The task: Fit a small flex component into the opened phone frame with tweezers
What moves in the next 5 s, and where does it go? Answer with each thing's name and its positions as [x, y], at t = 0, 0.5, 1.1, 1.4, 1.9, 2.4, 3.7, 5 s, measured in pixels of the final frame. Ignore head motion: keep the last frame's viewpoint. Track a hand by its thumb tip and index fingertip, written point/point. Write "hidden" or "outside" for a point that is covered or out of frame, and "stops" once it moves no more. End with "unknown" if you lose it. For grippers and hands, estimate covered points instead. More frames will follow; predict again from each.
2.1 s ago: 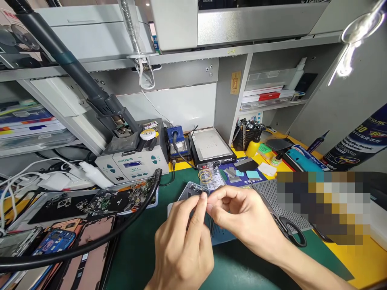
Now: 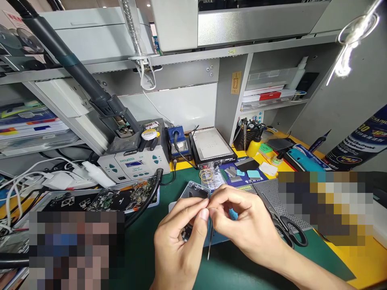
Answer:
small thin copper-colored flex strip: hidden [205, 208] [202, 205] [200, 204] [198, 205] [202, 207] [197, 206] [201, 202]
left hand: [205, 215]/[214, 203] [200, 210]/[209, 206] [192, 206]/[199, 209] [187, 204]/[193, 207] [183, 199]/[188, 205] [181, 196]/[188, 202] [179, 206]/[188, 210] [192, 199]/[199, 206]
right hand: [205, 211]/[212, 221] [210, 216]/[212, 222] [212, 221]/[213, 225] [216, 226]/[214, 230] [215, 225]/[214, 230] [212, 212]/[215, 220] [208, 205]/[210, 224] [204, 209]/[207, 215]

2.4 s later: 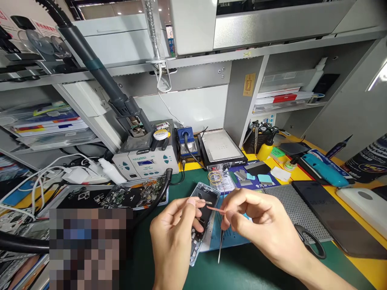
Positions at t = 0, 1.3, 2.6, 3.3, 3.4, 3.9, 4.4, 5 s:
left hand: [194, 197]/[200, 203] [193, 206]/[202, 211] [205, 201]/[211, 208] [207, 203]/[218, 211] [207, 203]/[218, 210] [211, 212]/[218, 207] stops
right hand: [225, 215]/[228, 223] [223, 208]/[224, 227] [219, 212]/[221, 217] [220, 210]/[225, 224] [218, 209]/[225, 223] [217, 211]/[223, 222] stops

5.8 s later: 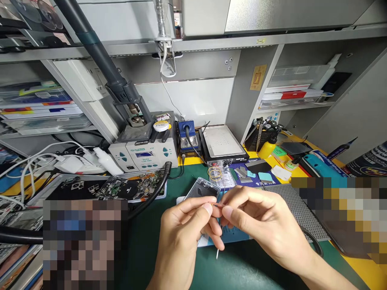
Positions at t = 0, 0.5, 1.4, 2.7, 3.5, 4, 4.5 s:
left hand: [212, 203]/[219, 202] [209, 199]/[215, 199] [209, 199]/[219, 204] [211, 199]/[215, 202] [214, 200]/[215, 209] stops

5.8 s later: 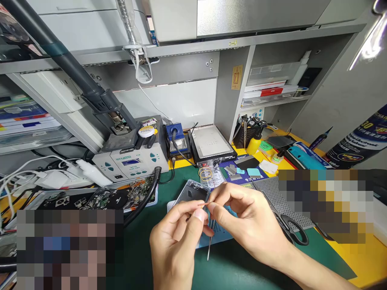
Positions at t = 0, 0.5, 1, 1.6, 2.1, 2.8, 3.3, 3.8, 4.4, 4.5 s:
small thin copper-colored flex strip: [205, 205] [201, 206] [201, 204] [204, 206] [205, 206] [204, 207] [204, 206] [204, 206] [198, 201] [197, 202]
left hand: [202, 209]/[204, 207] [197, 203]/[200, 208] [196, 203]/[199, 206] [196, 206]/[200, 207] [197, 205]/[201, 207] [197, 207]/[201, 210] [197, 208]/[198, 210] [198, 207]/[199, 210] [190, 200]/[191, 204] [189, 200]/[190, 205]
right hand: [208, 209]/[221, 221] [204, 207]/[211, 224] [206, 207]/[207, 221] [208, 206]/[210, 220] [208, 206]/[211, 222] [210, 204]/[212, 222] [210, 204]/[213, 221] [210, 204]/[211, 221] [209, 205]/[216, 218] [209, 206]/[216, 218]

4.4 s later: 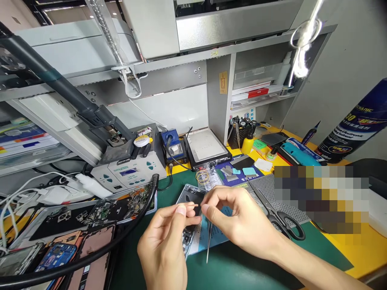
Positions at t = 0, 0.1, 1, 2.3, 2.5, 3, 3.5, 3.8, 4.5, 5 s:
small thin copper-colored flex strip: [192, 205] [192, 205] [194, 205] hidden hidden hidden hidden hidden [201, 220] [200, 219]
left hand: [185, 205]/[187, 209] [183, 205]/[185, 209] [185, 205]/[193, 200] [193, 211]/[198, 221] [194, 212]/[197, 224] unknown
right hand: [203, 208]/[210, 220] [204, 209]/[210, 220] [199, 206]/[205, 216] [194, 220]/[199, 229] [196, 219]/[200, 231] unknown

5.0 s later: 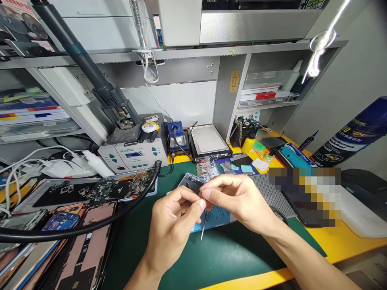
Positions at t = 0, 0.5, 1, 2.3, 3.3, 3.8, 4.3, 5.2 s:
small thin copper-colored flex strip: [203, 197] [204, 198] [203, 194] [200, 189] [200, 192] [202, 194] [201, 188] [201, 191]
left hand: [203, 200]/[202, 208] [205, 203]/[203, 210] [205, 200]/[203, 212] [197, 193]/[198, 203] [199, 194]/[200, 207] [203, 198]/[202, 208] [196, 192]/[205, 196] [201, 196]/[204, 199]
right hand: [202, 194]/[202, 196] [203, 196]/[203, 203] [204, 189]/[202, 198] [204, 186]/[204, 193] [201, 191]/[203, 194] [203, 192]/[204, 200] [205, 181]/[203, 192] [201, 185]/[202, 199]

